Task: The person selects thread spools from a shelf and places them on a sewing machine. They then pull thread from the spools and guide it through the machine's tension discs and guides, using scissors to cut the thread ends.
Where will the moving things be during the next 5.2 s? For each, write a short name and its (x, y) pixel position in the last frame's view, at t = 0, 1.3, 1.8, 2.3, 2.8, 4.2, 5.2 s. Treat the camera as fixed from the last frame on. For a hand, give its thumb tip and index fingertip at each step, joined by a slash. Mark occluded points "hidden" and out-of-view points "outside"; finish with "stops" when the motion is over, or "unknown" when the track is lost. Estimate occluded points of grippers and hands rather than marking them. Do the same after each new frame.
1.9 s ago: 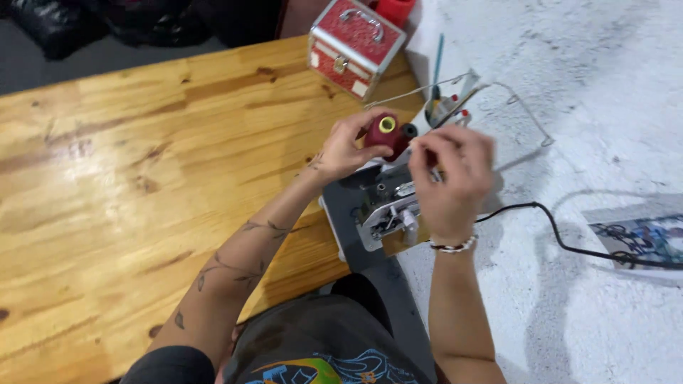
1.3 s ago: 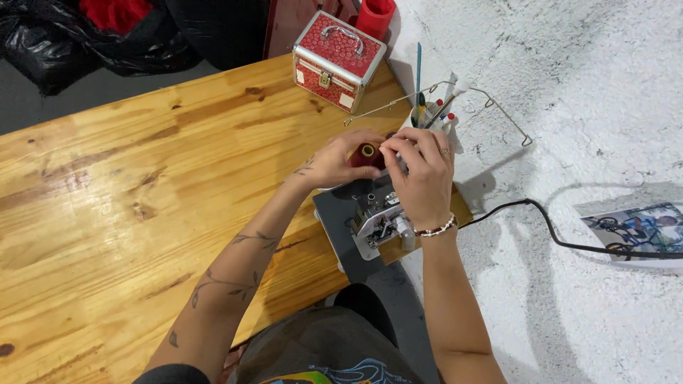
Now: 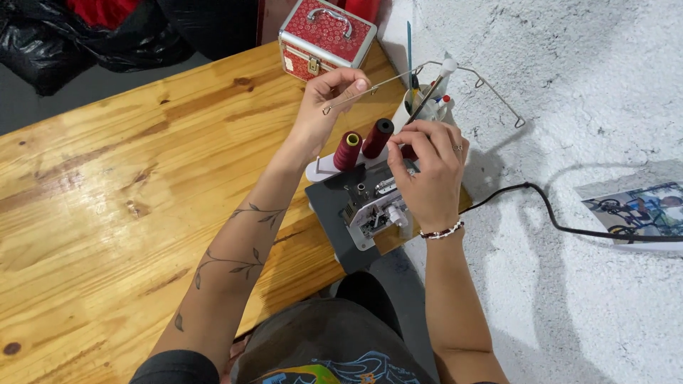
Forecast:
left hand: (365, 82)/(368, 88) (347, 107)/(347, 104) (404, 179)/(396, 178) (393, 170)/(392, 172) (398, 168)/(394, 150) (415, 216)/(423, 207) (409, 217)/(421, 223)
right hand: (391, 139)/(395, 140) (400, 123)/(403, 125) (419, 155)/(423, 155) (430, 170)/(433, 172) (429, 183)/(432, 185) (424, 211)/(428, 211) (420, 212)/(423, 212)

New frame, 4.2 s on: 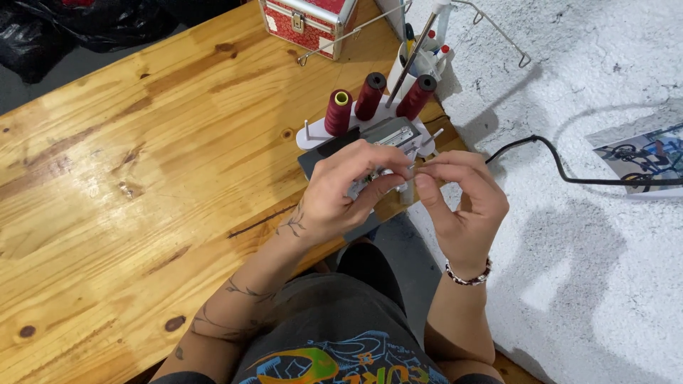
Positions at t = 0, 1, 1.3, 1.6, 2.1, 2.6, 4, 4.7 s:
left hand: (405, 175)/(413, 163) (399, 176)/(411, 181) (422, 172)/(433, 148) (416, 174)/(432, 169) (419, 166)/(422, 167) (443, 147)/(444, 149) (413, 144)/(416, 149) (401, 137)/(409, 134)
right hand: (417, 170)/(421, 169) (413, 171)/(417, 172) (428, 180)/(427, 182) (432, 185)/(433, 187) (441, 177)/(434, 178) (438, 152)/(442, 149) (419, 134)/(414, 138) (413, 130)/(401, 139)

